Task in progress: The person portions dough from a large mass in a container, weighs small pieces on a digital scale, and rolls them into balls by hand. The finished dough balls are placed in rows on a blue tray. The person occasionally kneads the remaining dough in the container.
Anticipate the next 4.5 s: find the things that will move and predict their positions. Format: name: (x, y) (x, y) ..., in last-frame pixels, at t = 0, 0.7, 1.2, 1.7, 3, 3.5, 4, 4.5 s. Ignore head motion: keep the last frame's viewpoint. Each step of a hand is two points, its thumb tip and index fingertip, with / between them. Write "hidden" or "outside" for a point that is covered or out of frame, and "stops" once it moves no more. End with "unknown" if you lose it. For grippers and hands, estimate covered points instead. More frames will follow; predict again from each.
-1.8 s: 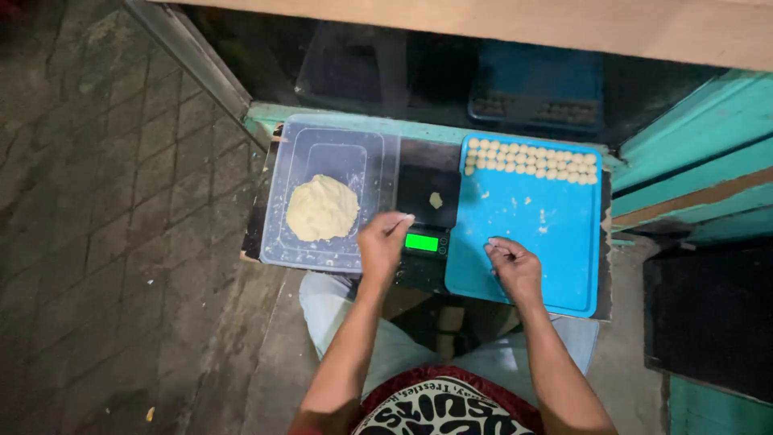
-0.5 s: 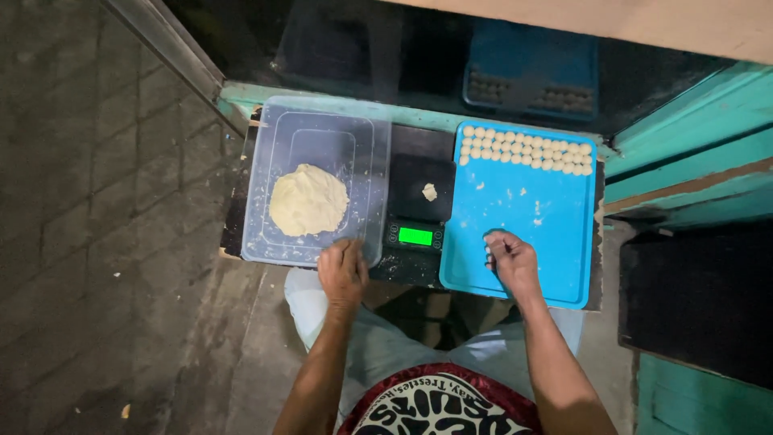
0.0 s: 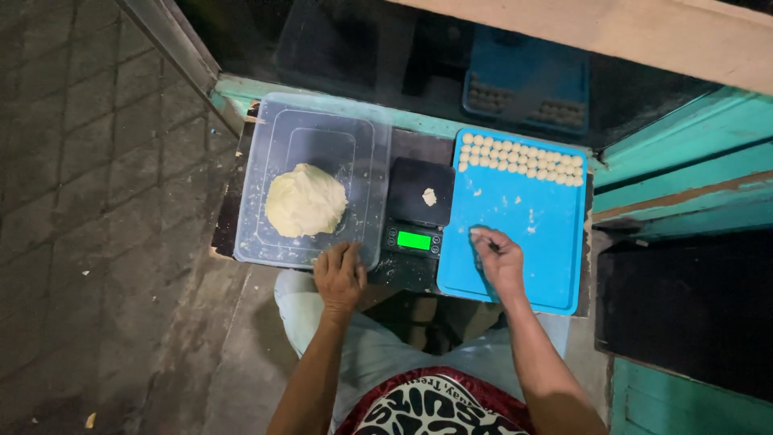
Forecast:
small dough piece: (429, 197) (429, 197) (429, 194) (418, 313) (422, 307) (434, 322) hidden hidden
left hand: (360, 261)/(358, 245) (357, 260)/(357, 245) (357, 261)/(357, 245) (420, 319)/(417, 306) (431, 303)/(438, 323) (428, 317)/(435, 338) (419, 297)/(430, 301) (440, 308)/(441, 286)
right hand: (476, 238)/(474, 235) (430, 216)/(436, 198) (427, 198)/(430, 193) (425, 316)/(418, 320) (433, 315)/(431, 307) (436, 331)/(431, 320) (427, 332)/(426, 313) (419, 316)/(403, 287)

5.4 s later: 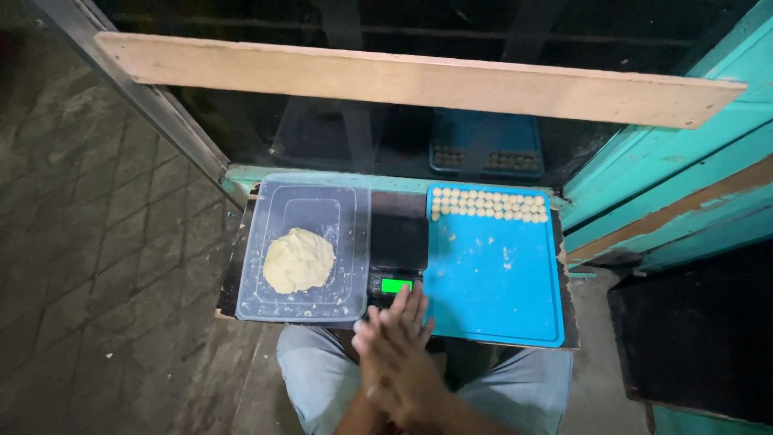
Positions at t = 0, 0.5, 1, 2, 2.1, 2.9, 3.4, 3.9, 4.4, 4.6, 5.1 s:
small dough piece: hidden hidden hidden (460, 275) (462, 255) (444, 219) stops
left hand: (429, 353)/(428, 325) (427, 335)/(420, 325) (398, 326)/(420, 319) (367, 325)/(355, 301) (353, 327)/(341, 304) (350, 338)/(339, 318) (305, 292)/(286, 280) (300, 290)/(285, 280) (297, 289)/(283, 281) (308, 285)/(284, 277) (301, 283)/(294, 280)
right hand: (371, 386)/(359, 335) (378, 354)/(366, 311) (393, 318)/(391, 275) (470, 255)/(457, 258) (475, 237)/(459, 243) (471, 216)/(457, 220) (466, 271)/(470, 265) stops

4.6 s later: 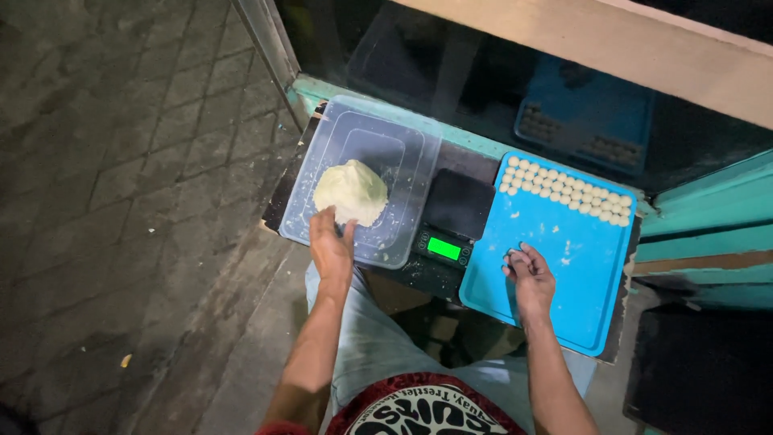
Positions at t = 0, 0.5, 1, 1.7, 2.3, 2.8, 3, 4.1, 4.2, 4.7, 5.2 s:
small dough piece: hidden (336, 220) (335, 228) (444, 217) (461, 208) stops
left hand: (354, 222)/(333, 207) (347, 218)/(341, 213) (346, 231)/(343, 223) (441, 223)/(450, 214) (470, 214)/(455, 210) (433, 212)/(435, 209) (392, 239)/(391, 238) (336, 226)/(332, 219) (340, 227)/(336, 219) (449, 222)/(445, 216) (432, 217)/(434, 204)

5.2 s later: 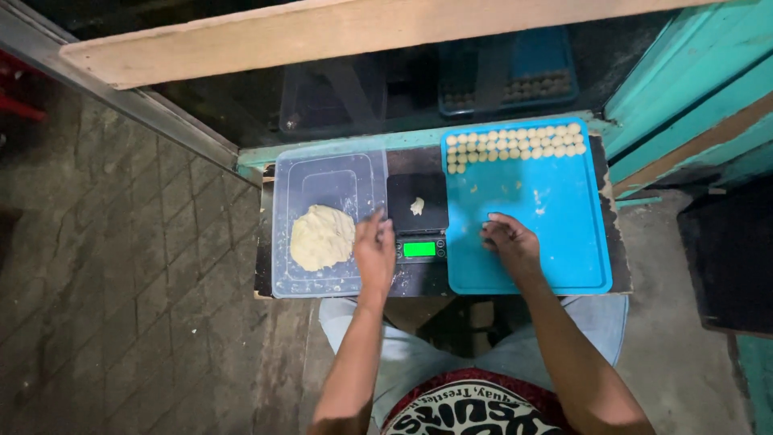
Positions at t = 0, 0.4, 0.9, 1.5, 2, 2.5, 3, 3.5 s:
small dough piece: (417, 207) (417, 207) (417, 207) (417, 207) (417, 207) (416, 205) (444, 264) (446, 311)
left hand: (388, 226)/(386, 214) (371, 261)/(370, 268) (370, 264)/(370, 259) (371, 265)/(370, 259) (379, 248)/(378, 241) (419, 210)/(413, 207) (441, 267)/(441, 268) (442, 312)/(447, 303)
right hand: (489, 228)/(489, 215) (489, 229)/(492, 217) (488, 228)/(490, 216) (495, 232)/(495, 218) (492, 241)/(495, 225) (492, 243)/(496, 227) (468, 283)/(469, 261) (458, 313)/(455, 305)

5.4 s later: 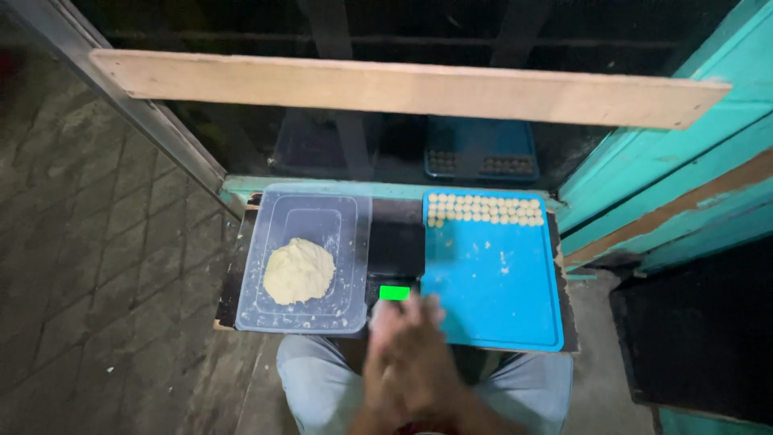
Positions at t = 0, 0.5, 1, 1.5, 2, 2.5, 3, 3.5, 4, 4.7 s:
small dough piece: hidden hidden hidden hidden hidden (456, 240) (448, 222) stops
left hand: (378, 324)/(415, 300) (420, 342)/(421, 311) (427, 341)/(419, 320) (413, 340)/(418, 337) (436, 354)/(416, 326) (359, 330)/(345, 309) (359, 336)/(345, 315) (356, 337)/(343, 316) (353, 337)/(342, 317) (307, 293)/(290, 288)
right hand: (388, 364)/(375, 320) (375, 361)/(372, 320) (409, 342)/(396, 292) (420, 334)/(420, 299) (432, 331)/(422, 329) (479, 226)/(461, 235) (454, 234)/(446, 237) (456, 230)/(451, 230) (453, 231)/(446, 232) (468, 285)/(463, 277)

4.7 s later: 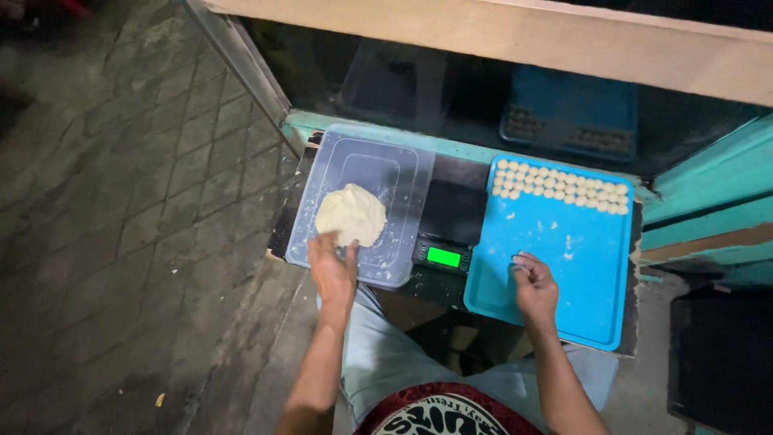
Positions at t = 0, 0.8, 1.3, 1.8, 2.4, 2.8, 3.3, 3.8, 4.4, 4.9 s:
small dough piece: hidden hidden hidden hidden (342, 213) (341, 221) (427, 219) (452, 219) stops
left hand: (356, 245)/(340, 236) (359, 227)/(356, 218) (364, 226)/(354, 211) (364, 221)/(358, 216) (350, 212)/(343, 203) (340, 221)/(335, 215) (429, 219)/(421, 208) (452, 220)/(451, 221) (403, 248)/(404, 251) (390, 272)/(395, 260)

